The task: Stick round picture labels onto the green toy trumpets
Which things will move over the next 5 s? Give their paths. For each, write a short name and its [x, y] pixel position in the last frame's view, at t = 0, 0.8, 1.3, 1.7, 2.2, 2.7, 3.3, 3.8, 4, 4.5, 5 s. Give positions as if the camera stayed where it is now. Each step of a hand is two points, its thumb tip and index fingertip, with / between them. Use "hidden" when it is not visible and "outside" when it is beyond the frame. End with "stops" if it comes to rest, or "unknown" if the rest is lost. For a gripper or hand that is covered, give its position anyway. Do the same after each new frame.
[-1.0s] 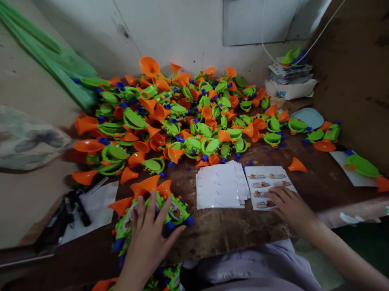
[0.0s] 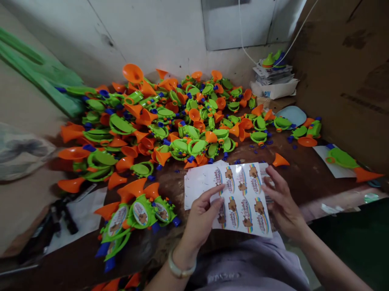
green toy trumpet with orange bell: [198, 148] [198, 148] [198, 148] [198, 148] [198, 148] [198, 148] [198, 148] [193, 137] [183, 155] [202, 185] [204, 184]
white sheet of picture labels: hidden hidden hidden [186, 192] [167, 173] [191, 162] [211, 165] [214, 179] stops
oval picture label: hidden hidden hidden [197, 250] [217, 162] [233, 158] [231, 162] [228, 167] [225, 163] [229, 147] [232, 149]
oval picture label: hidden hidden hidden hidden hidden hidden [192, 228] [213, 204] [212, 222] [211, 189] [209, 188]
left hand: [226, 197]/[222, 184] [211, 203]/[212, 209] [209, 202]/[215, 214] [194, 187]/[202, 188] [199, 186]/[206, 188] [210, 175]/[208, 177] [210, 167]/[212, 161] [203, 139]/[195, 131] [188, 144]/[185, 150] [195, 199]/[191, 175] [211, 197]/[198, 177]
right hand: [268, 202]/[258, 194] [251, 191]/[244, 191] [220, 196]/[212, 195] [215, 246]/[208, 249] [221, 191]/[214, 178] [225, 189]/[220, 182] [209, 230]/[194, 233] [228, 204]/[234, 172] [227, 209]/[235, 169] [219, 180]/[237, 152] [218, 181]/[237, 153]

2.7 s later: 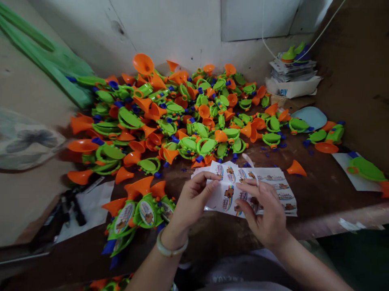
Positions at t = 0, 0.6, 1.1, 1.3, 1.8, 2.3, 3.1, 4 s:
green toy trumpet with orange bell: [207, 147] [207, 147] [203, 136] [193, 156] [214, 193] [218, 193] [218, 192] [215, 196]
white sheet of picture labels: [230, 191] [232, 178] [235, 193] stops
oval picture label: [249, 164] [248, 170] [247, 176] [246, 173] [248, 155] [253, 159] [254, 161] [271, 145]
oval picture label: hidden [203, 240] [229, 219] [232, 245] [227, 200] [225, 199] stops
left hand: [224, 182]/[220, 183] [220, 170]/[222, 164] [214, 139]/[205, 130] [201, 146]/[196, 151] [209, 210]/[203, 180] [226, 209]/[210, 183] [221, 203]/[210, 186] [217, 203]/[205, 182]
right hand: [238, 197]/[234, 190] [221, 242]/[206, 247] [244, 217]/[256, 185] [246, 228]/[261, 184] [235, 189]/[259, 161] [234, 192]/[263, 164] [237, 192]/[266, 169] [243, 176]/[264, 153]

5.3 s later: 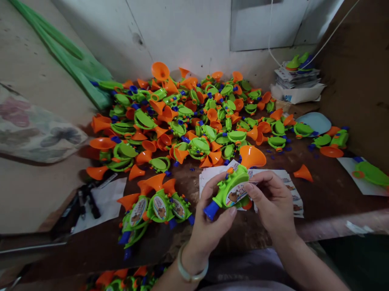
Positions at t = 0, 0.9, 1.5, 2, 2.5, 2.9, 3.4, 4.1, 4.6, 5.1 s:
green toy trumpet with orange bell: [231, 188] [226, 190] [141, 209] stops
white sheet of picture labels: hidden hidden [236, 186] [231, 189] [215, 191] [213, 189] [210, 182] [217, 183] [227, 185] [241, 225]
oval picture label: [237, 193] [231, 193] [180, 202] [145, 208] stops
oval picture label: hidden hidden hidden hidden hidden [222, 208] [248, 226] [243, 142] [241, 118] [298, 106]
oval picture label: hidden hidden hidden hidden hidden [231, 218] [229, 205] [242, 191] [239, 124] [266, 114]
left hand: [237, 207]/[225, 177] [224, 203]/[218, 181] [163, 215]/[154, 198] [220, 217]/[217, 188] [219, 193]/[216, 184] [215, 190]/[213, 185] [209, 184]/[206, 177] [213, 182]/[212, 179] [222, 187]/[218, 170] [232, 189]/[231, 173]
right hand: [244, 183]/[249, 186] [236, 181]/[261, 157] [244, 183]/[244, 163] [252, 169]/[258, 157] [232, 193]/[231, 187] [234, 195]/[229, 198] [264, 224]/[255, 226] [236, 211]/[234, 216] [242, 147]/[237, 132] [257, 140]/[292, 120]

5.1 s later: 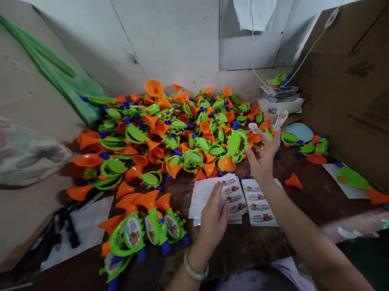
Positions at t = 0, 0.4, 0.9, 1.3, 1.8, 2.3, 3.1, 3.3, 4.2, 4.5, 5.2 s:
green toy trumpet with orange bell: [235, 145] [207, 193] [217, 204] [216, 202] [217, 200] [217, 199] [226, 185] [222, 188] [211, 204] stops
oval picture label: [281, 120] [245, 166] [264, 155] [270, 158] [270, 159] [265, 151] [264, 146] [284, 156] [220, 208] stops
oval picture label: [253, 128] [244, 153] [227, 202] [223, 206] [223, 204] [221, 205] [229, 190] hidden hidden hidden hidden
left hand: [226, 201]/[224, 185] [207, 202]/[195, 187] [221, 219]/[202, 194] [221, 220]/[205, 196] [219, 214]/[206, 196] [217, 212]/[205, 199] [219, 203]/[216, 189] [232, 218]/[214, 190] [216, 223]/[205, 188] [215, 226]/[205, 188] [211, 220]/[200, 192]
right hand: [248, 151]/[277, 133] [228, 195]/[248, 169] [235, 196]/[267, 167] [232, 203]/[270, 175] [233, 201]/[269, 175] [235, 192]/[266, 166] [240, 180]/[262, 159] [233, 202]/[243, 181] [226, 196]/[232, 198] [229, 196]/[232, 197] [228, 195]/[230, 200]

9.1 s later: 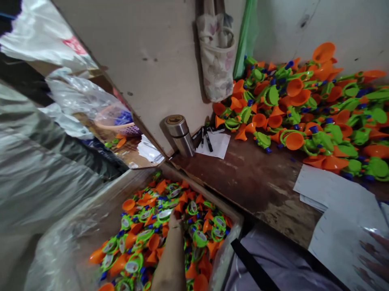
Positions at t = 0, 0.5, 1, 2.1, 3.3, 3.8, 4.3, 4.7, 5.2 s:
white sheet of picture labels: hidden hidden [379, 248] outside outside hidden outside outside outside

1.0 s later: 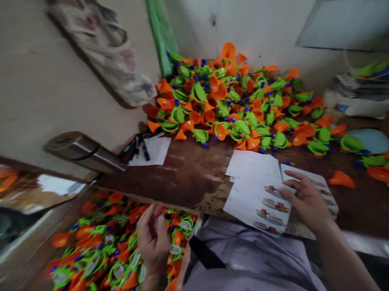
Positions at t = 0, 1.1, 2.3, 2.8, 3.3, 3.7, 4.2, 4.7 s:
white sheet of picture labels: [258, 205] [329, 189] [353, 162] [372, 154] [342, 158] [338, 150] [295, 159] [279, 146]
oval picture label: hidden hidden hidden [303, 162] [295, 171] [304, 156] [298, 162] [292, 167]
left hand: [164, 214]/[157, 201] [282, 185]/[282, 170] [290, 174]/[288, 167] [279, 164]/[275, 153] [274, 175]/[274, 161] [285, 164]/[282, 155] [267, 157]/[271, 151] [244, 140]/[248, 127]
right hand: [277, 188]/[283, 175] [289, 191]/[279, 187] [305, 185]/[292, 183] [301, 186]/[327, 167] [302, 194]/[325, 182] [293, 183]/[306, 163] [291, 193]/[284, 185] [289, 189]/[297, 171]

